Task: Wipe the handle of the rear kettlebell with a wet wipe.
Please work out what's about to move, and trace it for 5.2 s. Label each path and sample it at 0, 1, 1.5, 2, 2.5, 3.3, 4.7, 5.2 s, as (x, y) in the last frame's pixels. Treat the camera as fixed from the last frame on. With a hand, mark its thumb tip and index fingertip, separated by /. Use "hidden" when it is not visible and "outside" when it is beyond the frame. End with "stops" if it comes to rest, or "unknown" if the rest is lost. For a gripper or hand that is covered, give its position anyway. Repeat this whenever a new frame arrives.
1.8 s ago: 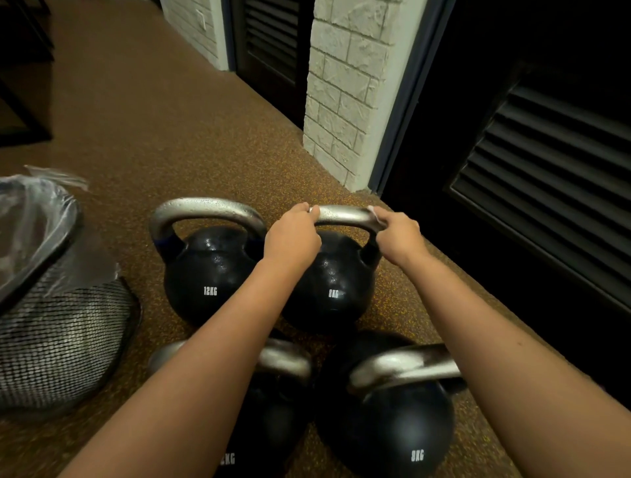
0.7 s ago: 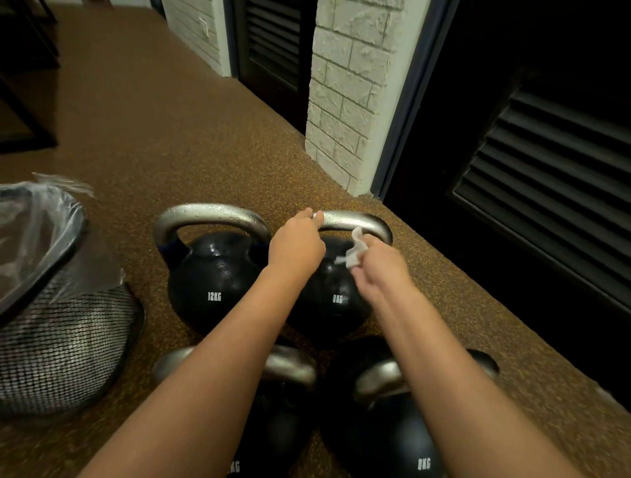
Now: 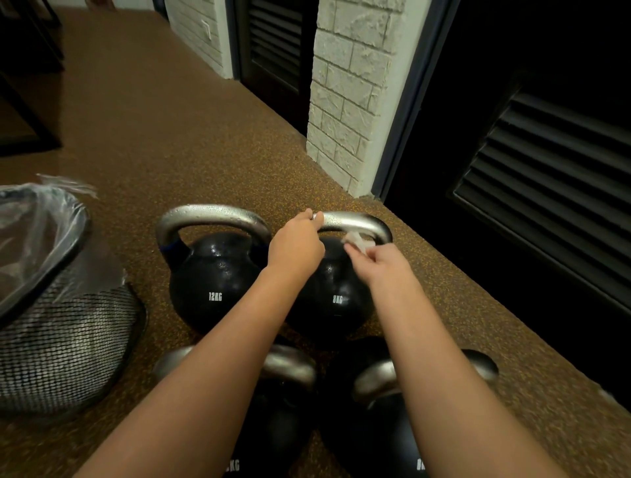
white wet wipe: (358, 241) (357, 233) (387, 222) (385, 225) (370, 215) (395, 235) (340, 216) (341, 222)
left hand: (306, 235)/(318, 207) (305, 235)/(318, 207) (305, 237)/(318, 206) (305, 234)/(317, 205) (303, 236)/(319, 207) (304, 235)/(318, 207) (334, 219)/(340, 201) (331, 232)/(344, 211)
right hand: (348, 241)/(357, 268) (347, 236)/(360, 259) (387, 236)/(386, 222) (386, 240)/(389, 232) (381, 238)/(371, 215) (364, 249)/(387, 228) (372, 232)/(365, 207) (362, 226)/(364, 206)

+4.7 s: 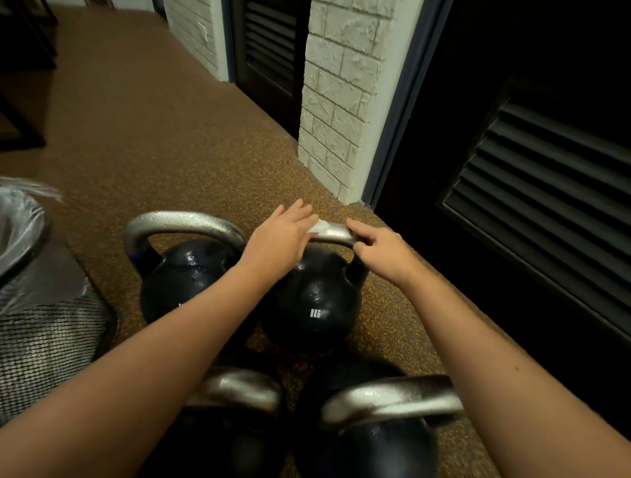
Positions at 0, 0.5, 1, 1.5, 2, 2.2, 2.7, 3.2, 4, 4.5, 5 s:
white wet wipe: (318, 227) (319, 233) (299, 226) (313, 230) (308, 228) (303, 225) (303, 215) (292, 226) (288, 222) (321, 241) (311, 247)
left hand: (311, 230)/(320, 211) (308, 244)/(323, 221) (294, 233)/(302, 216) (304, 240)/(313, 224) (298, 243)/(307, 228) (302, 231)/(308, 220) (302, 215)/(293, 234) (296, 231)/(290, 217) (290, 223)/(285, 228) (308, 235)/(310, 239) (300, 244)/(309, 248)
right hand: (352, 244)/(345, 217) (340, 238)/(345, 216) (338, 236)/(345, 215) (338, 237)/(345, 216) (338, 236)/(345, 216) (337, 236)/(344, 215) (342, 237)/(344, 215) (343, 236)/(344, 213) (345, 235)/(344, 214) stops

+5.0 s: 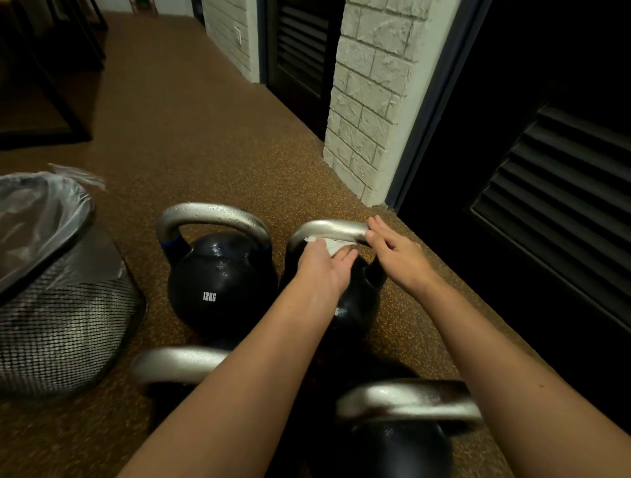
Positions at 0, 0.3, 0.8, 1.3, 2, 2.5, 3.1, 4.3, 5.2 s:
white wet wipe: (333, 244) (313, 222) (330, 235) (332, 232) (329, 217) (312, 215) (327, 213) (298, 227) (298, 235)
left hand: (322, 240)/(330, 246) (311, 215)/(316, 216) (309, 254)/(336, 222) (314, 248)/(336, 215) (321, 215)/(316, 229) (308, 214)/(310, 228) (325, 213)/(321, 228) (299, 228)/(296, 234) (306, 246)/(291, 242)

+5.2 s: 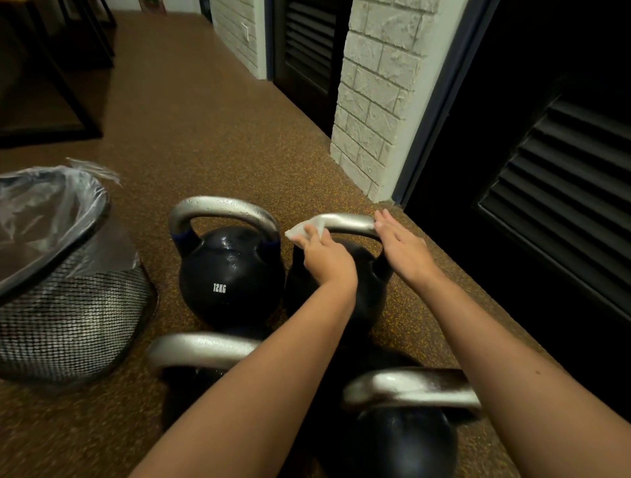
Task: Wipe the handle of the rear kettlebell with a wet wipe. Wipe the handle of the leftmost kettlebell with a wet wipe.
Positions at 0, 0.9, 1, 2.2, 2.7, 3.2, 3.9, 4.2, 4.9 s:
white wet wipe: (306, 229) (302, 227) (305, 228) (349, 226) (336, 232) (310, 235) (328, 210) (355, 216) (325, 225)
left hand: (314, 239)/(299, 235) (316, 231)/(309, 230) (325, 231)/(312, 218) (335, 243)/(357, 218) (314, 252)/(346, 225) (296, 252)/(321, 231) (324, 211)/(327, 208) (348, 214)/(350, 210) (317, 229)/(321, 223)
right hand: (378, 219)/(374, 207) (379, 215)/(373, 205) (378, 215)/(373, 204) (382, 213)/(374, 204) (381, 213)/(376, 203) (382, 211)/(380, 204) (388, 211)/(380, 208) (394, 205)/(373, 214) (366, 191)/(364, 181)

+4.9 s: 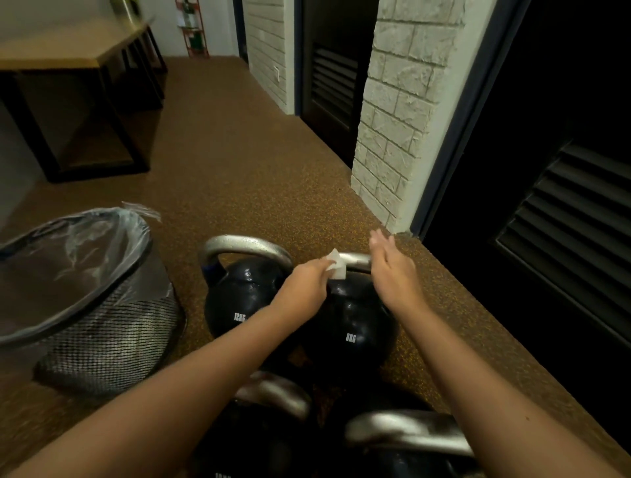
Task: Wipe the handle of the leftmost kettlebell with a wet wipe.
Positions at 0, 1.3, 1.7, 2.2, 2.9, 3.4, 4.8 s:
white wet wipe: (336, 264) (295, 275) (293, 264) (278, 246) (292, 261) (265, 272) (304, 248)
left hand: (329, 268)/(333, 262) (240, 245)/(245, 229) stops
right hand: (372, 237)/(372, 225) (299, 270)/(293, 262) (296, 266)/(295, 252) (291, 263)/(283, 244) (293, 274)/(289, 256) (273, 262)/(277, 254) (302, 256)/(310, 246)

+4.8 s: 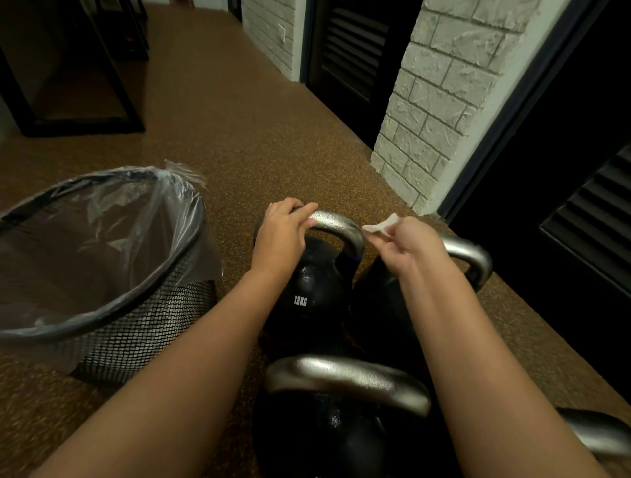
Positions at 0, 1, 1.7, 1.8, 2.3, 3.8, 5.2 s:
white wet wipe: (382, 226) (347, 216) (350, 213) (350, 222) (339, 213) (355, 219) (344, 242)
right hand: (384, 235)/(385, 224) (362, 256)/(347, 218) (352, 255)/(345, 217) (352, 268)/(343, 225) (355, 247)/(342, 209) (358, 249)/(356, 220) (335, 235)/(343, 258)

